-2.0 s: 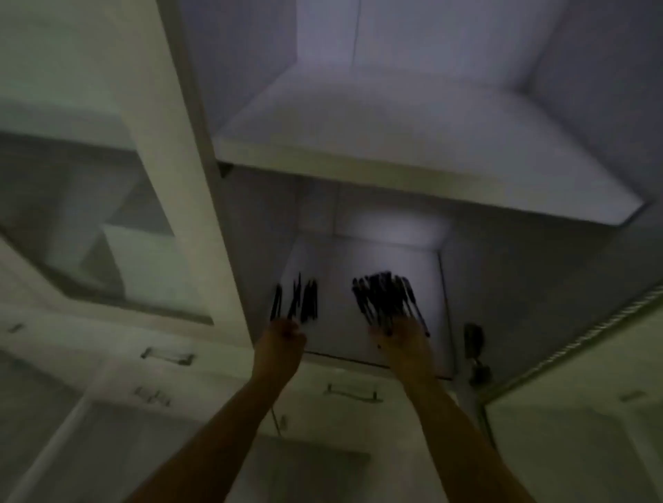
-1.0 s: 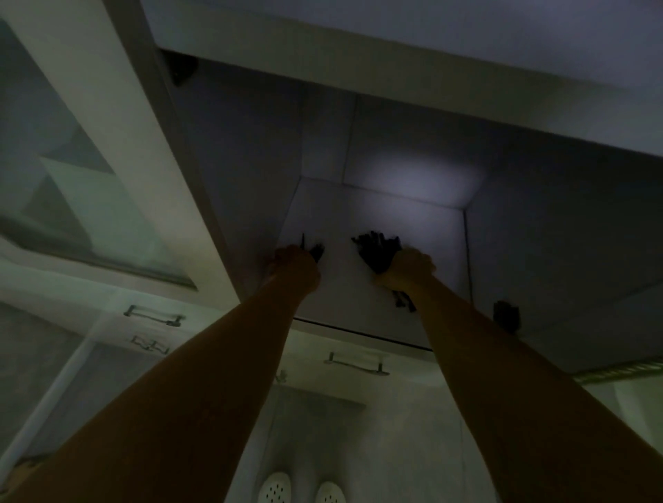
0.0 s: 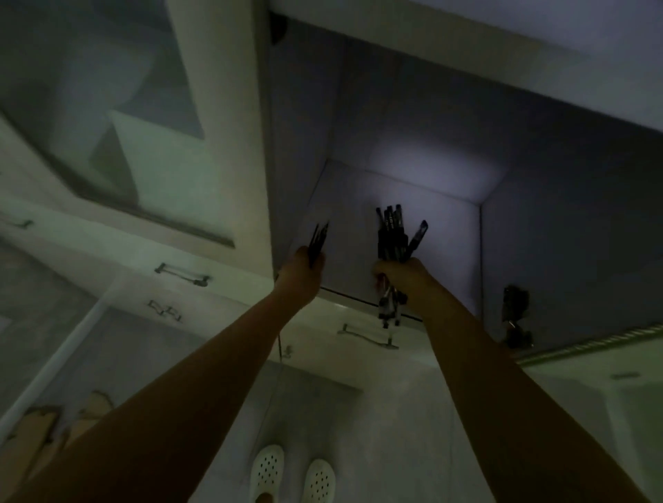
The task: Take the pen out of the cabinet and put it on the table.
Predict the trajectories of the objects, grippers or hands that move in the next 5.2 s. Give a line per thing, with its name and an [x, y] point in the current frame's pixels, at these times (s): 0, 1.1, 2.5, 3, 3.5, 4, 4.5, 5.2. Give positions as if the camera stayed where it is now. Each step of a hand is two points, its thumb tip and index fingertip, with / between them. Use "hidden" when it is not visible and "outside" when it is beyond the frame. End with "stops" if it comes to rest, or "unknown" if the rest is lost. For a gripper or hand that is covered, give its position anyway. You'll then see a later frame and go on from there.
bunch of black gel pens: [395, 264] outside hidden hidden hidden hidden hidden hidden
bunch of thin ink refills: [314, 254] outside hidden hidden hidden hidden hidden hidden
left hand: [320, 252]/[317, 264] outside unknown
right hand: [375, 276]/[377, 279] outside unknown

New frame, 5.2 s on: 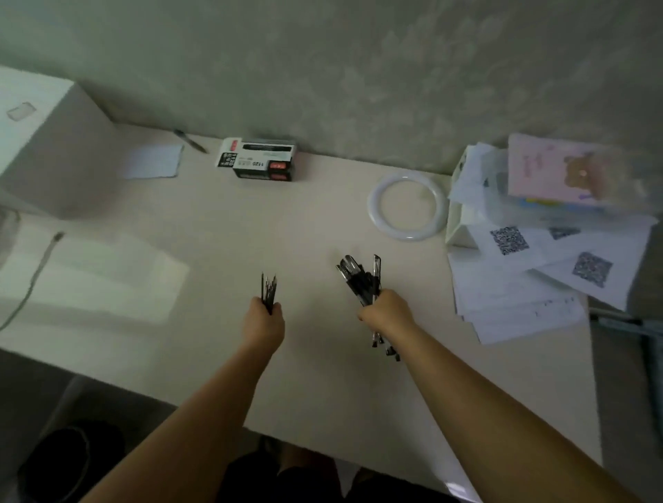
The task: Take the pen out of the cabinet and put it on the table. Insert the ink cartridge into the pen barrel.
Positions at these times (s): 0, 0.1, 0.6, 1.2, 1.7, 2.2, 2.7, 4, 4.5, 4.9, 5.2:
bunch of black gel pens: [373, 303] [368, 292] [328, 275] [291, 291] [276, 310] [282, 305] [286, 316] [242, 333] stops
bunch of thin ink refills: [267, 302] [267, 287] [253, 255] [241, 258] [228, 266] [229, 268] [219, 272] [208, 271] stops
clear pen cap with black clip: hidden hidden hidden hidden hidden hidden hidden [267, 262] [267, 261] [280, 259] [276, 275]
left hand: [276, 304]/[270, 311] [274, 291]/[268, 298] [251, 262]/[243, 257] [252, 258]/[230, 250] [240, 264]/[228, 246] [236, 267]/[229, 247] [239, 274]/[247, 262] [256, 269]/[258, 266] [264, 269]/[240, 272] [248, 259]/[240, 259] [251, 262]/[245, 261]
right hand: [362, 315]/[366, 307] [362, 308]/[368, 299] [332, 284]/[349, 276] [286, 271]/[334, 259] [296, 274]/[331, 259] [302, 279]/[324, 257] [300, 284]/[309, 283] [265, 261]/[264, 260] [274, 256]/[270, 259] [281, 261]/[278, 261] [274, 277]/[271, 275]

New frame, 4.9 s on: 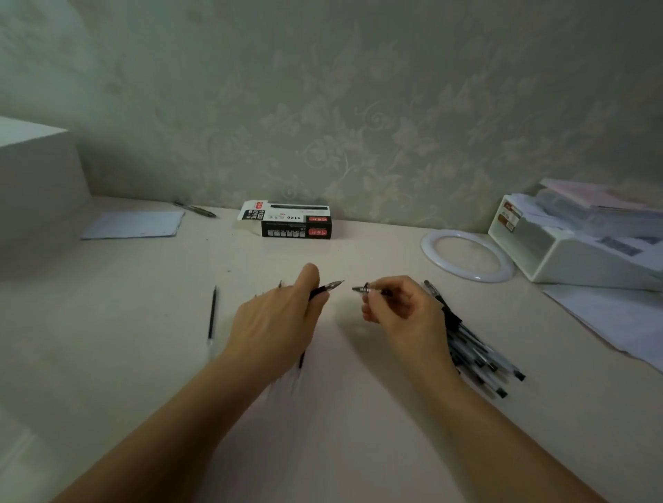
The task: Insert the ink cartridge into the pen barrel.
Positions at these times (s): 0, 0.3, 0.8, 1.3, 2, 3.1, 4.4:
gel pen with black grip: [300, 301] [299, 306] [314, 315] [313, 319] [305, 318] [306, 318] [294, 319]
clear pen cap with black clip: [372, 290] [359, 325] hidden hidden [359, 323] stops
silver pen tip cone: [335, 284] [337, 295] [353, 311] [360, 314] [369, 320] [361, 333] [361, 333]
thin black ink refill: hidden hidden hidden hidden [341, 306] [476, 301] hidden
left hand: [329, 290]/[310, 294] [327, 299]/[316, 301] [346, 309]/[340, 310] [354, 318]/[346, 313] [338, 305]/[336, 308] [332, 302]/[329, 303] [317, 306]/[315, 306]
right hand: [371, 295]/[371, 291] [356, 328]/[353, 324] [350, 303]/[349, 311] [359, 305]/[358, 312] [368, 326]/[363, 323] [477, 257]/[474, 260] [453, 300]/[451, 298]

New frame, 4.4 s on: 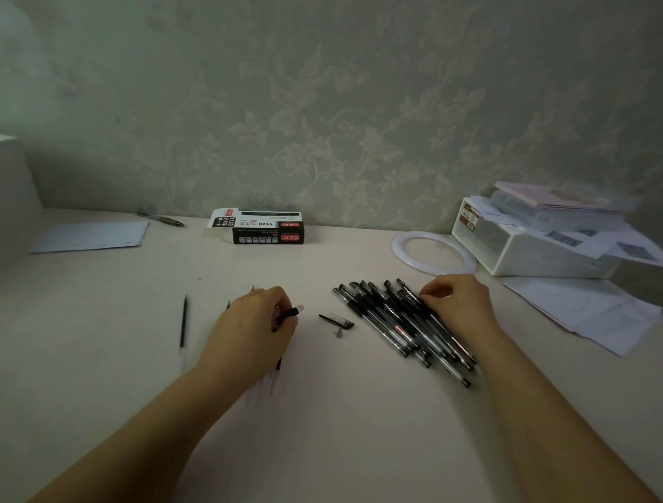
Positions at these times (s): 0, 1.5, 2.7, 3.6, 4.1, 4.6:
gel pen with black grip: [269, 324] [286, 311] [283, 317] stops
silver pen tip cone: [339, 333] [339, 333] [339, 333] [333, 297] [319, 310] [321, 309]
thin black ink refill: hidden [324, 296] [366, 286] [316, 303] hidden hidden
left hand: [292, 309]/[290, 310] [316, 303]/[301, 318] [315, 298]/[323, 304] [315, 304]/[319, 305] [313, 309]/[322, 310] [313, 307]/[321, 301]
right hand: [422, 297]/[421, 295] [315, 301]/[311, 309] [383, 273]/[366, 282] [337, 293]/[340, 295] [323, 314]/[320, 303] [321, 308]/[322, 311]

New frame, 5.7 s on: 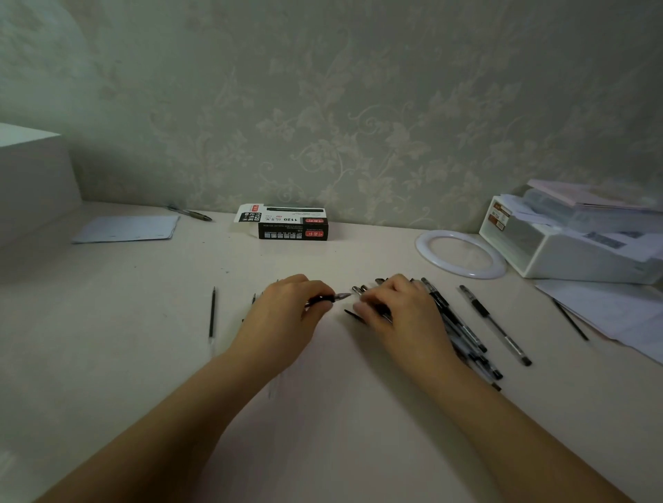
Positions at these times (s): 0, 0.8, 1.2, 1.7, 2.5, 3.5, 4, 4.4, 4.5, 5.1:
gel pen with black grip: [302, 305] [307, 309] [305, 312] [294, 295] [220, 327] [223, 319] stops
clear pen cap with black clip: [363, 316] [351, 305] [349, 315] [339, 283] [236, 294] stops
gel pen with black grip: hidden hidden hidden hidden [389, 317] [310, 309] [301, 307] [296, 304] [297, 304] [304, 309]
clear pen cap with black clip: hidden hidden hidden hidden [357, 298] [354, 296] [341, 294] [345, 314] stops
silver pen tip cone: hidden hidden hidden hidden hidden hidden hidden [333, 289] [334, 290] [347, 303]
left hand: [329, 297]/[337, 289] [336, 306]/[333, 298] [333, 310]/[331, 309] [322, 284]/[317, 282] [242, 300]/[220, 292] [335, 304]/[333, 303] [346, 302]/[294, 314] [321, 292]/[313, 294] [322, 294]/[314, 293] [340, 300]/[340, 302]
right hand: [356, 300]/[360, 297] [349, 310]/[345, 292] [347, 320]/[343, 313] [342, 302]/[344, 276] [370, 306]/[381, 309] [353, 290]/[351, 294] [351, 289]/[354, 300] [353, 316]/[354, 314] [351, 319]/[350, 319] [346, 296]/[345, 307]

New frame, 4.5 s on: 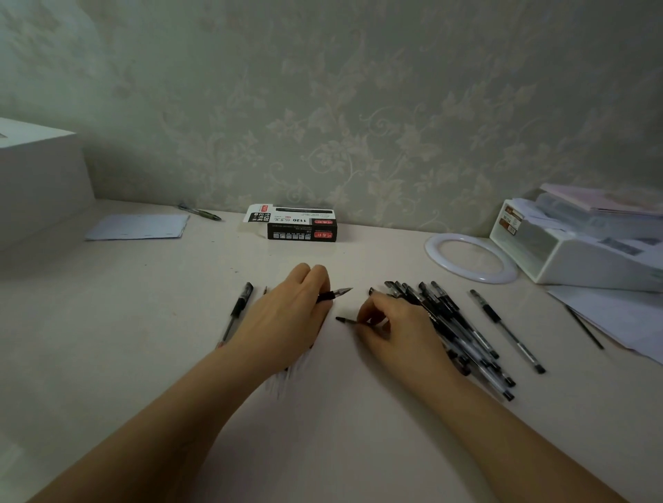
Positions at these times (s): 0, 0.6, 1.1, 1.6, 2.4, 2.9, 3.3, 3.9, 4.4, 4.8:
gel pen with black grip: [307, 305] [314, 311] [315, 310] [315, 308] [312, 304] [324, 307] [296, 300] [278, 311] [292, 313] [282, 324]
silver pen tip cone: [344, 291] [358, 305] [359, 304] [362, 301] [358, 319] [356, 330] stops
thin black ink refill: hidden hidden hidden hidden [350, 287] [368, 286] [455, 283] [466, 318] [471, 321] [471, 321]
left hand: [332, 295]/[324, 294] [350, 302]/[350, 304] [350, 302]/[352, 301] [347, 299]/[348, 300] [332, 294]/[344, 278] [352, 300]/[354, 291] [320, 285]/[319, 280] [302, 294]/[297, 300] [331, 314]/[310, 316] [311, 316]/[302, 321]
right hand: [361, 322]/[359, 322] [357, 298]/[355, 309] [358, 301]/[358, 305] [359, 302]/[354, 297] [354, 320]/[343, 306] [366, 290]/[355, 286] [486, 249]/[475, 251] [464, 301]/[462, 299] [372, 299]/[370, 302] [363, 307]/[360, 311]

